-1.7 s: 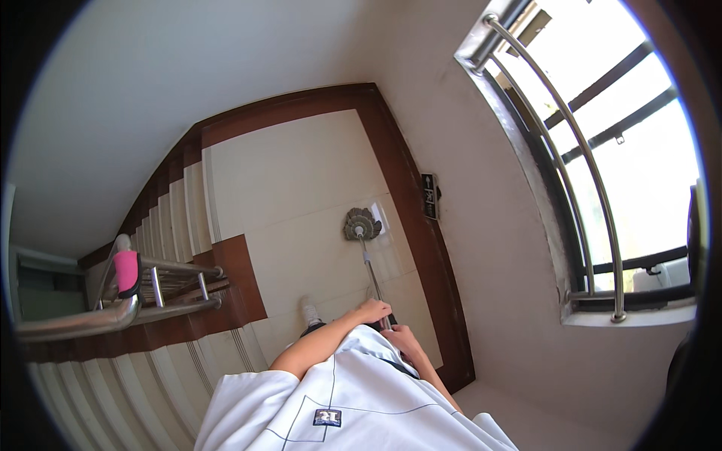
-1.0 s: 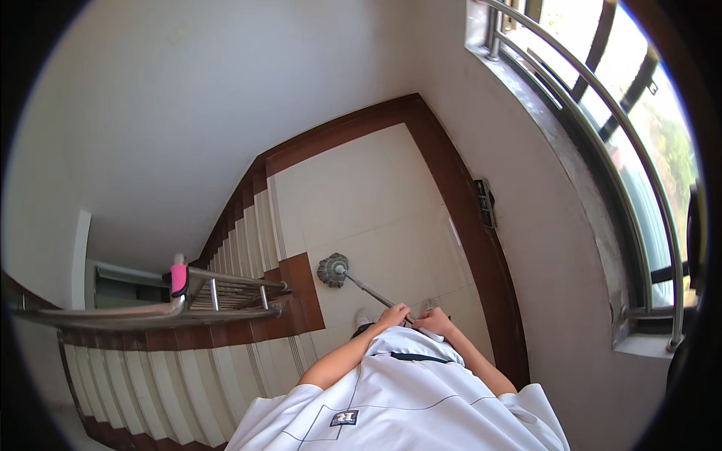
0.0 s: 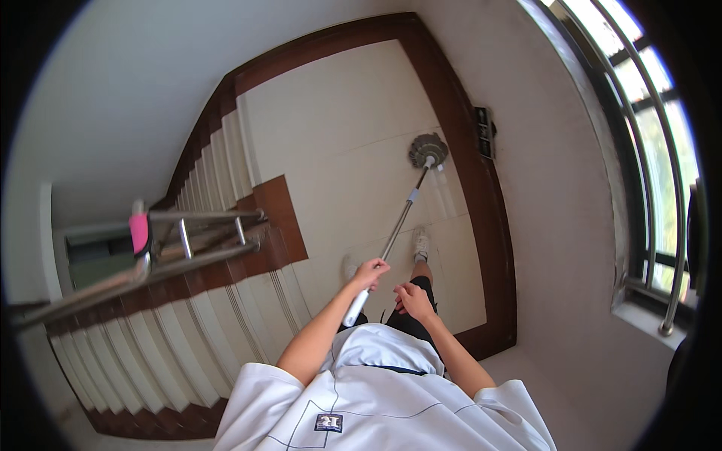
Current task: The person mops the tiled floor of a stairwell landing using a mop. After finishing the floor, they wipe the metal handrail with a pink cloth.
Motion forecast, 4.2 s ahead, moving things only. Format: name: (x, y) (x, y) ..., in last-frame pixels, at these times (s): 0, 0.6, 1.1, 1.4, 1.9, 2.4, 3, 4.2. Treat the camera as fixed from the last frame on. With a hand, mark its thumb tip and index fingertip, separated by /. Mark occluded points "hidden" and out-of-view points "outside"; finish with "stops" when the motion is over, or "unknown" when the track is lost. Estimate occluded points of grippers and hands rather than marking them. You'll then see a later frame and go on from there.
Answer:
grey string mop with metal handle: (414, 196) (256, 268) (336, 217) (446, 201) (465, 211) (330, 252) (292, 293) (452, 217)
left hand: (388, 270)/(385, 273) (313, 339)/(289, 327) (344, 324)/(328, 305) (398, 290)/(394, 275) (417, 298)/(415, 299) (343, 349)/(346, 349) (347, 382)/(345, 377) (408, 323)/(408, 320)
right hand: (397, 289)/(395, 294) (286, 327)/(293, 327) (324, 298)/(326, 300) (396, 266)/(395, 275) (418, 267)/(418, 270) (334, 322)/(339, 320) (325, 350)/(330, 349) (413, 276)/(414, 280)

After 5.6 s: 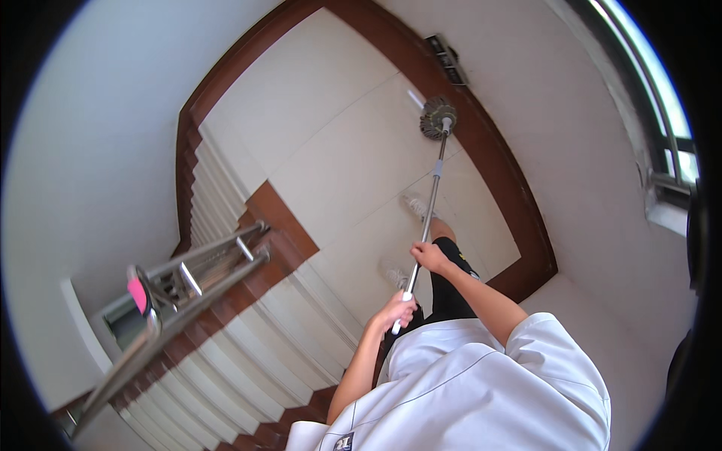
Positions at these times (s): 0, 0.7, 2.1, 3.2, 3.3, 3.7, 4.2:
grey string mop with metal handle: (439, 168) (357, 250) (482, 128) (413, 35) (411, 31) (422, 13) (414, 40)
left hand: (416, 306)/(410, 302) (384, 364)/(388, 366) (439, 188)/(437, 185) (402, 21)/(406, 21) (394, 10)/(396, 11) outside (288, 35)/(297, 38)
right hand: (413, 251)/(416, 256) (372, 318)/(380, 317) (440, 160)/(437, 170) (382, 76)/(383, 84) (377, 66)/(378, 75) (386, 24)/(379, 36) (372, 56)/(356, 59)

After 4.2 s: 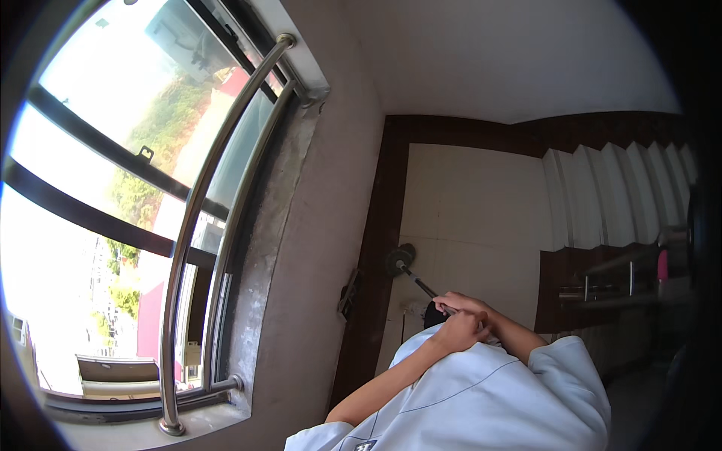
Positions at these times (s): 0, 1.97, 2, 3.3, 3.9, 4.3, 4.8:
grey string mop with metal handle: (413, 277) (495, 161) (496, 160) (468, 81) (461, 99) (434, 149) (408, 162)
left hand: (485, 332)/(482, 327) (487, 124)/(490, 139) (488, 121)/(491, 135) (474, 72)/(478, 77) (466, 54)/(467, 57) (446, 75)/(451, 76) (432, 98)/(438, 116)
right hand: (433, 304)/(442, 314) (535, 183)/(532, 190) (534, 174)/(532, 181) (448, 87)/(453, 91) (465, 118)/(475, 119) (452, 149)/(454, 145) (431, 147)/(433, 145)

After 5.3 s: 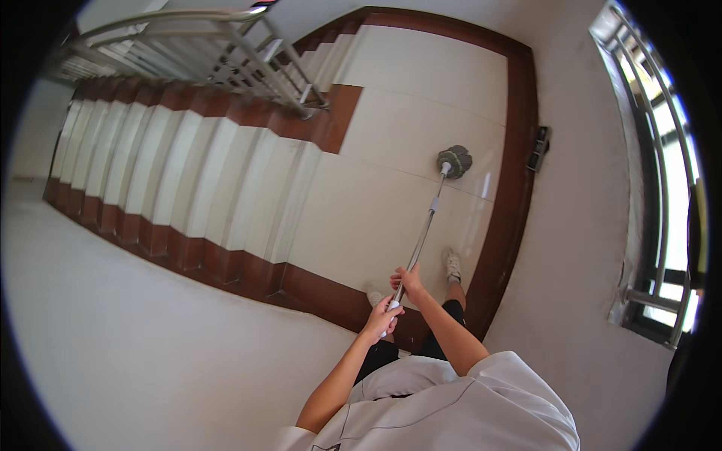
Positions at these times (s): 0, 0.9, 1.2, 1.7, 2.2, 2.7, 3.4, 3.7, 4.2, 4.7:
grey string mop with metal handle: (434, 204) (454, 204) (524, 224) (431, 187) (327, 200) (494, 218) (441, 191) (362, 188) (400, 190) (502, 226)
left hand: (401, 308)/(398, 297) (427, 332)/(423, 321) (464, 319)/(462, 312) (408, 301)/(410, 296) (358, 309)/(355, 303) (442, 321)/(441, 315) (416, 309)/(413, 305) (401, 295)/(399, 297) (438, 315)/(434, 321) (444, 318)/(443, 318)
right hand: (397, 270)/(406, 267) (413, 297)/(424, 289) (463, 287)/(474, 287) (398, 263)/(418, 254) (340, 284)/(352, 267) (452, 276)/(474, 260) (414, 254)/(432, 239) (377, 268)/(382, 245) (415, 282)/(424, 266) (464, 275)/(473, 270)

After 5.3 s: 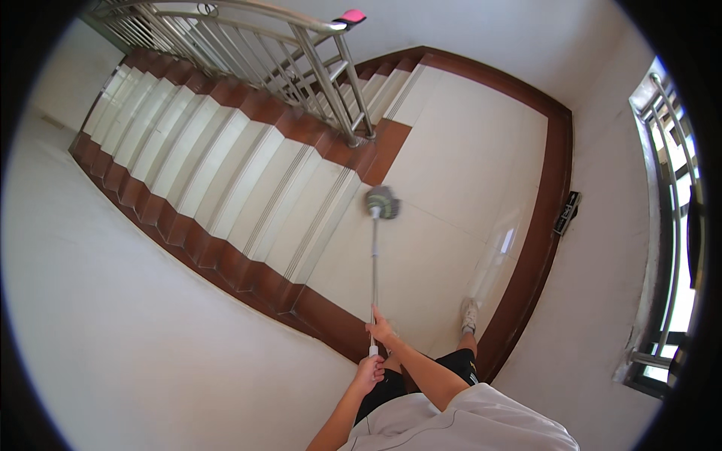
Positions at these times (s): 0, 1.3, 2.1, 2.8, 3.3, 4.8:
grey string mop with metal handle: (375, 248) (528, 304) (356, 281) (525, 293) (522, 265) (427, 281)
left hand: (383, 359)/(380, 360) (458, 352)/(452, 350) (381, 350)/(382, 356) (435, 341)/(430, 338) (445, 334)/(446, 332) (361, 349)/(355, 352)
right hand: (370, 325)/(377, 305) (471, 315)/(469, 321) (366, 343)/(366, 344) (442, 319)/(444, 333) (457, 295)/(454, 297) (361, 325)/(366, 335)

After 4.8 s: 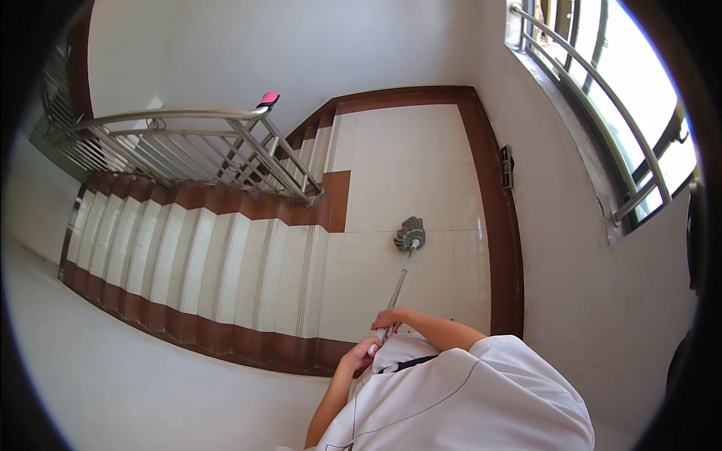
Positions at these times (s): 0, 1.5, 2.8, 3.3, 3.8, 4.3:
grey string mop with metal handle: (406, 266) (365, 274) (511, 276) (376, 270) (342, 280) (473, 295)
left hand: (382, 344)/(377, 348) (327, 348)/(331, 348) (475, 357)/(470, 358) (333, 358)/(330, 361) (352, 375)/(348, 374) (394, 364)/(392, 360)
right hand: (373, 329)/(382, 336) (329, 334)/(333, 335) (475, 330)/(480, 323) (343, 332)/(366, 313) (343, 344)/(344, 343) (413, 336)/(415, 340)

